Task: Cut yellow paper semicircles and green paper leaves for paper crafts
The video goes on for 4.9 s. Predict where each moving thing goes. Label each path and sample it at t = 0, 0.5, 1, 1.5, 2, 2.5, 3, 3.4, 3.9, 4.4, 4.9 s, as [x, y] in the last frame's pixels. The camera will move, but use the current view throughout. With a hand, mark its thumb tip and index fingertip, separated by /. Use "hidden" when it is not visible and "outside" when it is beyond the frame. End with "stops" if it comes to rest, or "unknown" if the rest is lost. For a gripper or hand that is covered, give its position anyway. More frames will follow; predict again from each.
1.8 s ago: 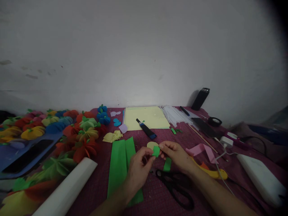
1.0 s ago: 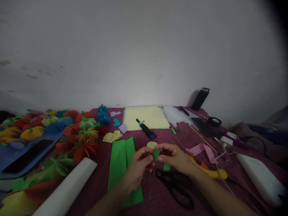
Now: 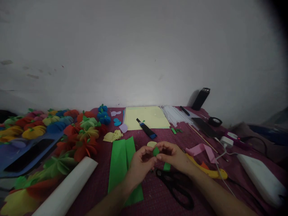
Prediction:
small green paper strip: [156, 153] [153, 150] [149, 152] [155, 155] [146, 148] [143, 146] [144, 147] [147, 150] [153, 156] [155, 157] [155, 159]
green paper leaf: hidden hidden hidden hidden hidden hidden [154, 172] [154, 172] [155, 150] stops
left hand: [159, 158]/[155, 152] [153, 151]/[153, 150] [151, 150]/[148, 144] [157, 159]/[156, 152] [147, 147]/[147, 148] [143, 143]/[143, 146] [144, 144]/[144, 147] [146, 147]/[147, 150] [153, 153]/[154, 156] [155, 155]/[157, 156] [155, 156]/[155, 160]
right hand: [157, 157]/[156, 150] [157, 155]/[155, 148] [159, 157]/[155, 148] [157, 150]/[158, 153] [157, 158]/[155, 155] [164, 176]/[158, 166] [157, 171]/[151, 164] [157, 169]/[154, 171] [161, 149]/[160, 148] [159, 151]/[158, 151] [157, 152]/[158, 140]

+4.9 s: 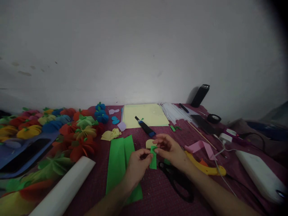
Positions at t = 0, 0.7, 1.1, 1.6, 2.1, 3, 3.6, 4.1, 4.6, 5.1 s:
small green paper strip: [153, 157] [155, 158] [147, 151] [148, 151] [144, 149] [154, 155] [154, 156] [154, 157] [155, 157] [154, 151]
green paper leaf: [154, 148] [155, 150] [157, 152] [150, 153] [148, 164] [154, 150] [154, 151] [155, 153] [156, 154] [157, 156]
left hand: [153, 154]/[154, 158] [155, 155]/[156, 159] [146, 146]/[147, 153] [147, 146]/[149, 154] [144, 145]/[145, 148] [152, 153]/[156, 153] [152, 154]/[156, 153] [154, 154]/[156, 157] [155, 156]/[157, 161] [152, 154]/[152, 155]
right hand: [156, 150]/[156, 138] [157, 146]/[157, 144] [159, 144]/[156, 145] [153, 156]/[147, 148] [154, 165]/[151, 168] [155, 151]/[153, 144] [155, 151]/[156, 150] [155, 151]/[157, 153] [155, 151]/[155, 154] [158, 144]/[158, 148]

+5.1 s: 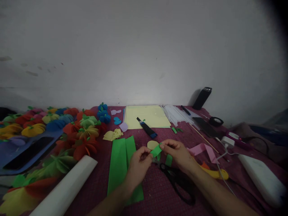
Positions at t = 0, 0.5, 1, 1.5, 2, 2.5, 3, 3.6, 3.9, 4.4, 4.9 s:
black-handled scissors: [176, 180] [176, 180] [176, 180] [176, 180] [176, 180] [176, 180] [176, 180] [174, 180] [172, 181] [167, 161] [169, 174]
small green paper strip: [156, 152] [154, 150] [152, 145] [151, 154] [156, 162] [154, 161] [154, 160] [148, 151] [146, 150] [139, 144] [137, 144]
left hand: [154, 155]/[154, 156] [150, 149]/[150, 152] [151, 148]/[149, 148] [153, 151]/[153, 153] [158, 156]/[156, 161] [156, 155]/[156, 159] [156, 154]/[156, 157] [149, 147]/[146, 146] [148, 146]/[144, 145] [137, 138]/[140, 141] [135, 137]/[137, 142]
right hand: [160, 145]/[160, 149] [159, 149]/[161, 153] [157, 150]/[159, 155] [155, 154]/[155, 153] [156, 152]/[158, 157] [155, 150]/[158, 157] [156, 151]/[155, 154] [191, 191]/[173, 171] [189, 190]/[170, 168] [176, 170]/[163, 158] [189, 170]/[165, 183]

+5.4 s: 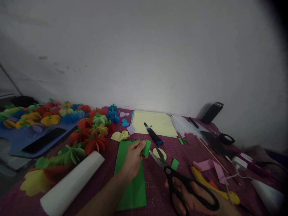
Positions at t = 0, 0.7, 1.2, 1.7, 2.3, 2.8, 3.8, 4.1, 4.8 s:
black-handled scissors: [177, 180] [179, 177] [179, 175] [179, 175] [187, 162] [180, 166] [178, 173] [182, 173] [182, 164]
small green paper strip: [146, 149] [152, 154] [152, 154] [152, 154] [154, 157] [164, 182] [166, 182] [167, 177] [166, 165]
left hand: [146, 141]/[147, 147] [154, 148]/[155, 150] [154, 147]/[154, 151] [154, 148]/[154, 152] [156, 151]/[156, 155] [170, 176]/[168, 180] [165, 186]/[161, 180] [161, 191]/[157, 188] [165, 165]/[163, 161]
right hand: [193, 184]/[170, 189] [195, 180]/[171, 184] [191, 181]/[174, 177] [188, 180]/[173, 178] [181, 173]/[178, 159] [171, 179]/[172, 162] [173, 182]/[170, 168] [175, 176]/[173, 165] [173, 170]/[176, 156]

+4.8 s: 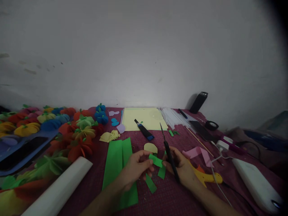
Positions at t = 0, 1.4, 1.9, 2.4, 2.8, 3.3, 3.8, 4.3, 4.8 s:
black-handled scissors: [170, 157] [172, 159] [173, 156] [168, 158] [167, 160] [167, 161] [168, 159] [166, 162] [166, 164]
small green paper strip: [156, 160] [157, 166] [152, 158] [157, 163] [154, 162] [156, 165] [155, 160] [153, 161] [145, 153]
left hand: [154, 160]/[153, 156] [154, 158]/[153, 169] [153, 157]/[151, 158] [154, 156]/[152, 162] [157, 161]/[156, 165] [154, 157]/[154, 163] [160, 162]/[156, 159] [154, 156]/[154, 160] [145, 149]/[144, 153]
right hand: [163, 164]/[165, 150] [165, 165]/[166, 151] [166, 165]/[166, 151] [159, 168]/[162, 155] [158, 172]/[160, 157] [158, 172]/[161, 156] [158, 168]/[162, 155] [157, 170]/[158, 157] [168, 171]/[157, 158]

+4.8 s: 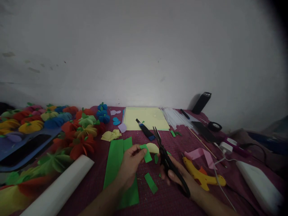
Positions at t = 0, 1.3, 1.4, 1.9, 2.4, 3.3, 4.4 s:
black-handled scissors: [168, 164] [161, 166] [161, 167] [170, 162] [163, 174] [163, 175] [173, 161]
small green paper strip: [146, 153] [142, 152] [140, 151] [140, 151] [142, 154] [142, 154] [158, 173]
left hand: [147, 149]/[146, 153] [144, 147]/[144, 150] [142, 145]/[141, 148] [142, 145]/[141, 148] [144, 147]/[142, 151] [145, 148]/[142, 152] [156, 157]/[163, 168]
right hand: [170, 172]/[158, 158] [158, 173]/[152, 160] [159, 177]/[152, 162] [170, 168]/[162, 163] [161, 187]/[158, 183] [158, 185]/[156, 181] [163, 168]/[163, 154]

